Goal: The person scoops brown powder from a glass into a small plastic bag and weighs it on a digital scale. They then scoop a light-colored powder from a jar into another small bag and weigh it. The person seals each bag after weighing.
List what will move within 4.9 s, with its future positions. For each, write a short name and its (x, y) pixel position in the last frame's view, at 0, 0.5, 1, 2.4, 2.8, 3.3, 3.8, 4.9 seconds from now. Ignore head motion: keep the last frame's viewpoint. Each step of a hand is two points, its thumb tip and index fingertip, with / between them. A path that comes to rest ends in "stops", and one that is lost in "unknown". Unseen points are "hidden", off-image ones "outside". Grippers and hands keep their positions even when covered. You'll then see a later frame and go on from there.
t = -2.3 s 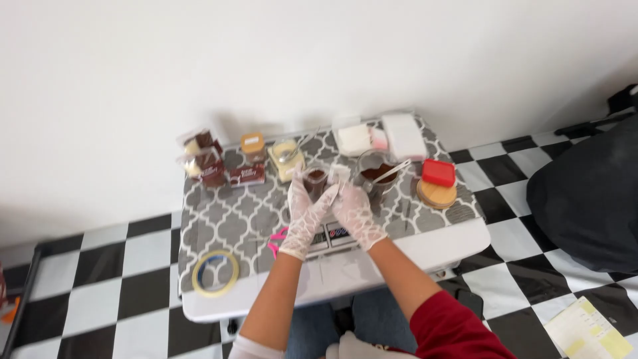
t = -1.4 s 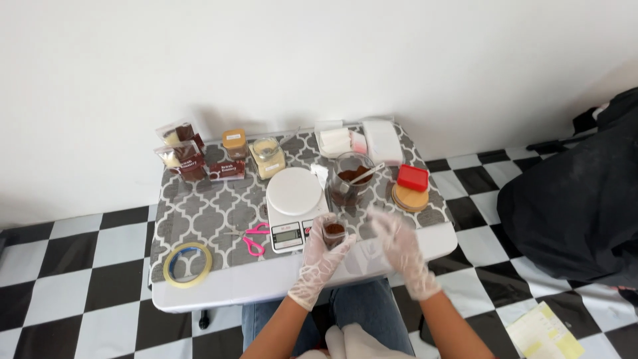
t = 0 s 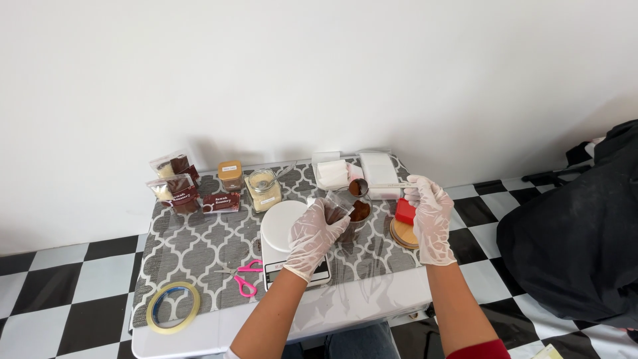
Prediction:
small clear plastic bag of brown powder: (336, 210) (343, 200) (339, 198) (287, 205) stops
metal spoon with long handle: (381, 186) (372, 190) (365, 189) (359, 214) stops
left hand: (351, 219)/(331, 213) (359, 209)/(340, 199) (357, 208)/(338, 196) (311, 208)/(277, 188) (314, 207)/(274, 185) (308, 212)/(255, 185) (229, 285)/(226, 261) (231, 286)/(249, 292)
right hand: (419, 180)/(412, 177) (400, 188)/(392, 188) (400, 195)/(391, 194) (365, 209)/(370, 200) (377, 210)/(378, 201) (384, 213)/(384, 204) (393, 255)/(385, 245) (302, 288)/(302, 268)

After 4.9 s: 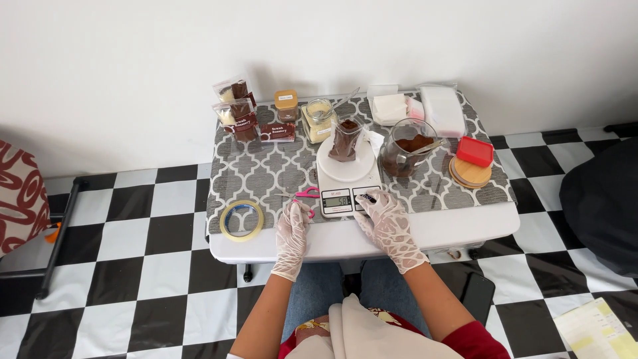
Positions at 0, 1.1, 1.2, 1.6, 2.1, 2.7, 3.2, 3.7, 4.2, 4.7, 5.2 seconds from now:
small clear plastic bag of brown powder: (345, 141) (347, 140) (347, 139) (317, 156) (284, 212) (291, 211) (292, 211) (291, 210) (290, 211) (290, 210) (300, 162)
left hand: (295, 206)/(310, 214) (374, 160)/(326, 125) (379, 155)/(336, 122) (342, 162)/(306, 137) (313, 208)/(277, 193) (324, 212)/(287, 195) (326, 211)/(289, 195) (321, 213)/(284, 195) (325, 211)/(288, 194) (324, 211)/(288, 195) (338, 164)/(295, 152)

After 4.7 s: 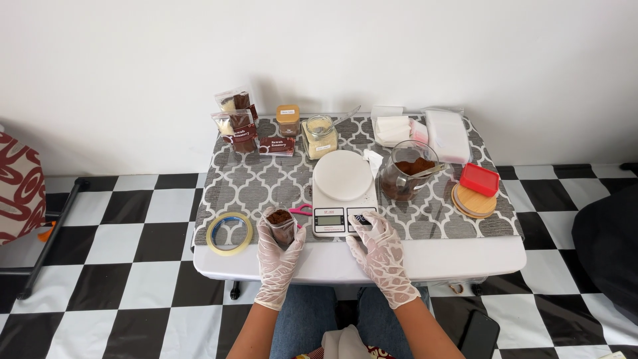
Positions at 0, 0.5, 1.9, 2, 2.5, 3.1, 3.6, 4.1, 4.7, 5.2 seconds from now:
small clear plastic bag of brown powder: (281, 227) (295, 178) (341, 158) (341, 158) (337, 155) (299, 155) (301, 164) (294, 172) (295, 184) (348, 153)
left hand: (315, 231)/(279, 211) (331, 182)/(288, 167) (360, 179)/(323, 150) (359, 180)/(323, 152) (358, 165)/(320, 142) (323, 167)/(282, 145) (322, 176)/(285, 151) (314, 182)/(276, 160) (319, 196)/(282, 177) (364, 169)/(343, 149)
right hand: (348, 240)/(350, 220) (349, 242)/(351, 218) (351, 242)/(351, 217) (350, 242)/(351, 217) (351, 241)/(352, 216) (345, 240)/(365, 210) (346, 240)/(366, 210) (346, 238)/(374, 206) stops

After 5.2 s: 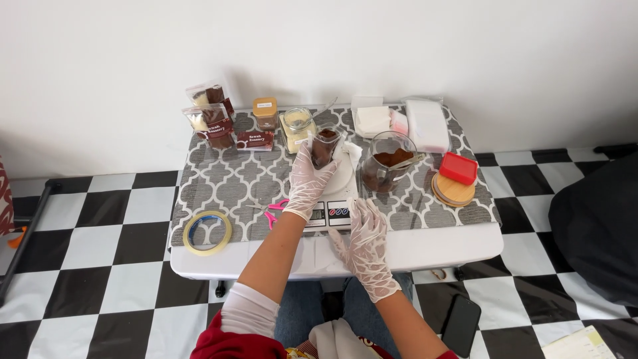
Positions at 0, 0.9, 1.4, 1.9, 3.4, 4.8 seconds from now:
small clear plastic bag of brown powder: (324, 147) (324, 146) (323, 146) (323, 149) (323, 150) (385, 233)
left hand: (341, 162)/(320, 142) (342, 164)/(306, 132) (332, 169)/(288, 131) (267, 213)/(251, 196) (246, 230)/(246, 219) (370, 223)/(370, 216)
right hand: (327, 230)/(353, 202) (326, 230)/(352, 201) (326, 230)/(352, 201) (357, 222)/(370, 197) (338, 138)/(337, 130) (416, 223)/(412, 219)

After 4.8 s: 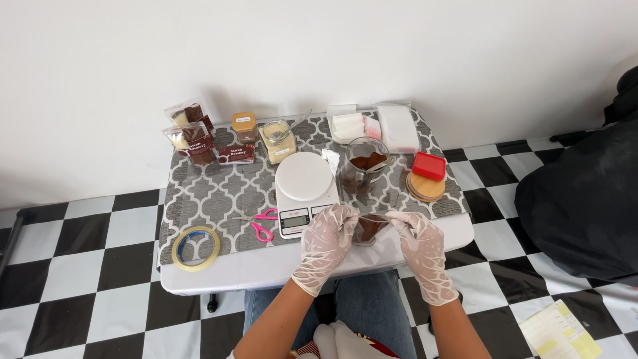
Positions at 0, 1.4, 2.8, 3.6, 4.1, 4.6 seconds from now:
left hand: (352, 221)/(353, 215) (365, 222)/(364, 219) (368, 228)/(358, 219) (366, 230)/(358, 219) (361, 227)/(356, 224) (358, 227)/(352, 217)
right hand: (394, 217)/(390, 214) (387, 224)/(384, 219) (378, 225)/(377, 220) (370, 222)/(372, 221) (387, 224)/(388, 218) (385, 224)/(389, 216)

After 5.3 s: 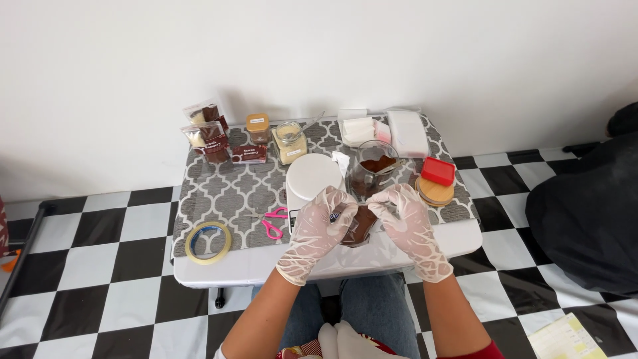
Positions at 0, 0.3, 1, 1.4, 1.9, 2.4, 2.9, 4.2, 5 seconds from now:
small clear plastic bag of brown powder: (359, 223) (340, 216) (322, 196) (321, 199) (326, 199) (328, 203) (381, 215) (419, 193) hidden
glass jar of brown powder: (373, 169) (373, 169) (373, 169) (373, 169) (373, 169) (373, 169) (373, 169) (372, 163) (330, 103)
left hand: (353, 209)/(351, 205) (335, 195)/(333, 192) (297, 162)/(303, 162) (336, 196)/(336, 180) (340, 193)/(337, 182) (325, 214)/(319, 204) (304, 222)/(302, 209) (275, 234)/(278, 220) (266, 248)/(275, 236)
right hand: (373, 205)/(373, 203) (353, 194)/(354, 192) (322, 228)/(330, 201) (334, 205)/(333, 209) (347, 202)/(347, 198) (344, 200)/(345, 197) (400, 221)/(398, 218) (358, 170)/(389, 140) (322, 102)/(343, 81)

